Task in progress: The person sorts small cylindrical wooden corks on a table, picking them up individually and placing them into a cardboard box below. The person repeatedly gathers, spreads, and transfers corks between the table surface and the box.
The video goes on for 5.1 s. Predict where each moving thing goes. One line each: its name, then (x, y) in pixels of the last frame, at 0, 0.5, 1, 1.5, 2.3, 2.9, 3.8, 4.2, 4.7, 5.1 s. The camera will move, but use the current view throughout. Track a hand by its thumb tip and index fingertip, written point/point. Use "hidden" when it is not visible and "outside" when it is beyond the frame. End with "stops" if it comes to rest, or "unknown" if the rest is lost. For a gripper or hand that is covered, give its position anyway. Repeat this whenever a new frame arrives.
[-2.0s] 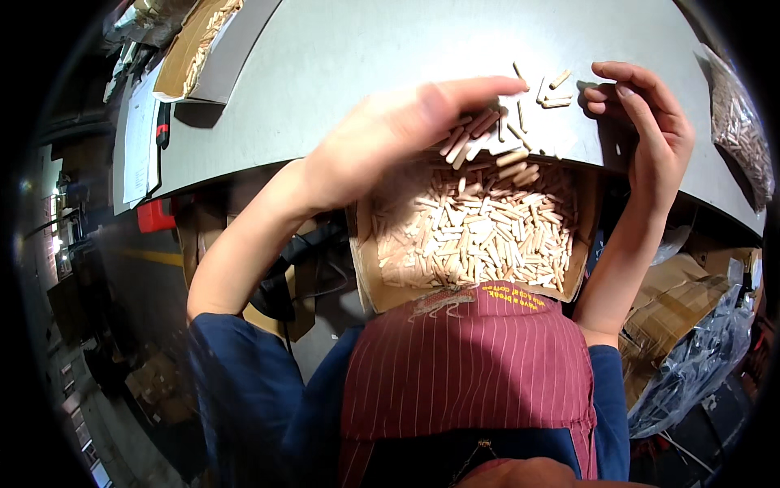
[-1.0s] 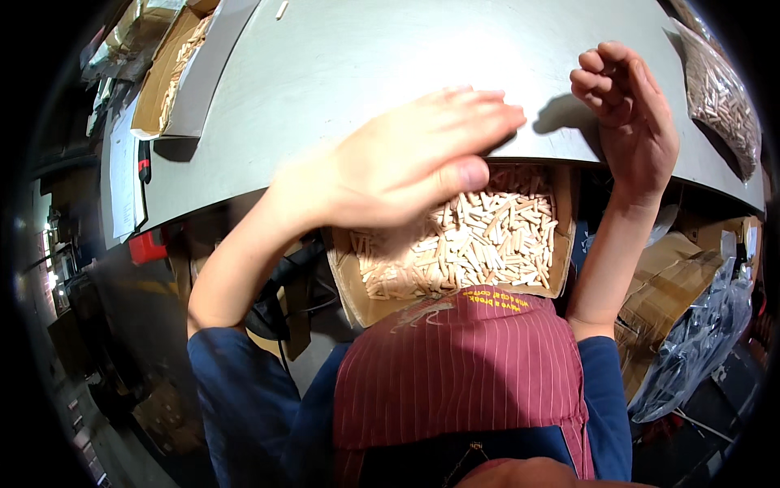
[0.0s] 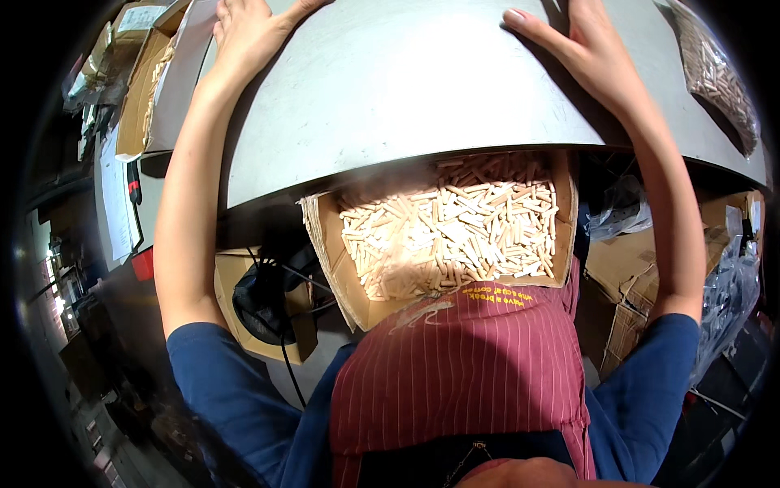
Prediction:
left hand: outside outside outside outside (377, 226)/(379, 207) (381, 212)/(379, 213) (392, 231)/(378, 229) (385, 233)/(381, 230) (365, 240)/(373, 236) (384, 237)/(384, 231)
right hand: (505, 20)/outside outside outside outside outside outside outside stops

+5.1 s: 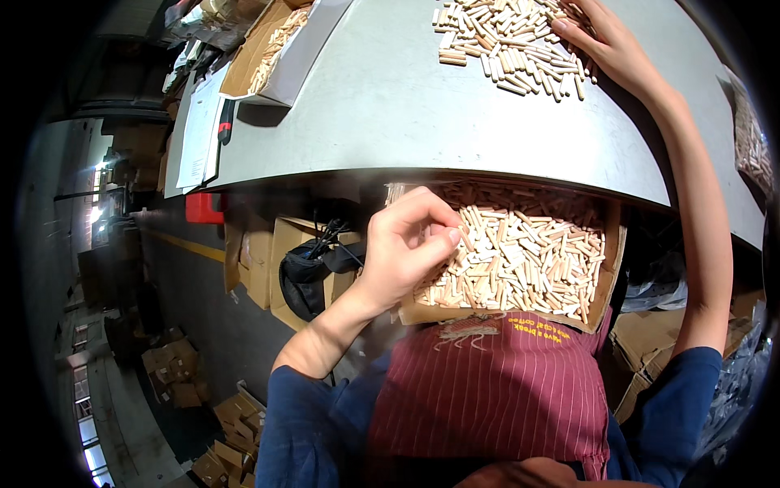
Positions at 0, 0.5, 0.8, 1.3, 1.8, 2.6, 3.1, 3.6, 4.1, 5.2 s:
pile of wooden corks: (514, 41) (514, 41) (514, 41) (514, 41) (514, 41) (551, 45) (533, 61) (524, 42) (525, 47) (537, 52)
small wooden cork: (466, 239) (481, 260) (489, 272) (500, 288) hidden hidden hidden hidden hidden hidden
left hand: (452, 238)/(454, 233) (468, 245)/(471, 241) (492, 303)/(485, 302) (495, 291)/(492, 285) (224, 38)/(228, 36) (553, 94)/(543, 24) (536, 164)/(537, 56) outside outside (469, 54)/(460, 54)
right hand: (549, 26)/(555, 4) (558, 20)/(566, 11) (548, 19)/(559, 10) (556, 18)/(558, 0) (568, 19)/outside (581, 12)/outside (550, 59)/(550, 13) (577, 19)/outside (589, 15)/outside (594, 30)/(580, 6)

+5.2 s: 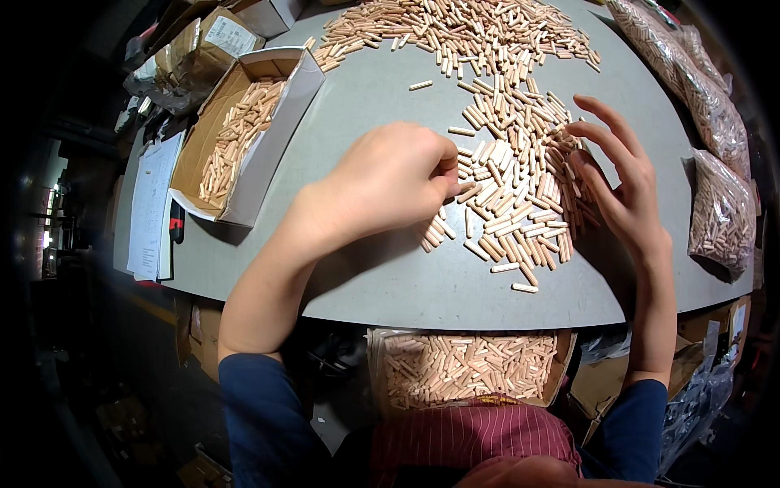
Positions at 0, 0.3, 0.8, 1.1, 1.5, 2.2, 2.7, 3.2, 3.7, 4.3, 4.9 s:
pile of wooden corks: (518, 183) (518, 183) (518, 183) (518, 183) (518, 183) (518, 183) (518, 183) (518, 183) (518, 183) (518, 183) (531, 195)
left hand: (450, 184)/(438, 177) (453, 172)/(444, 163) (460, 169)/(443, 177) (465, 166)/(447, 187) (241, 53)/(225, 55) (399, 209)/(392, 189) (476, 200)/(467, 186) (478, 201)/(466, 192) (480, 206)/(470, 194) (463, 156)/(463, 148) (507, 201)/(493, 132)
right hand: (580, 155)/(575, 129) (584, 155)/(575, 126) (583, 155)/(576, 125) (585, 154)/(578, 122) (594, 146)/(592, 99) (593, 146)/(584, 124) (592, 152)/(583, 123) (588, 153)/(583, 130) (589, 154)/(584, 127) (590, 156)/(582, 128) (511, 347)/(538, 255)

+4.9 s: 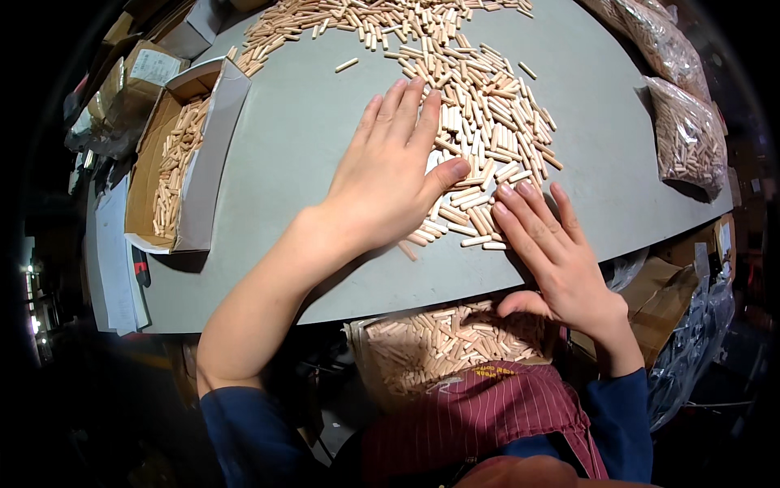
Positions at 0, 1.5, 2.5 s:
left hand: (457, 160)/(428, 94) (430, 109)/(433, 104) (427, 103)/(432, 102)
right hand: (496, 309)/(502, 208) (560, 314)/(523, 298) (415, 340)/(391, 237)

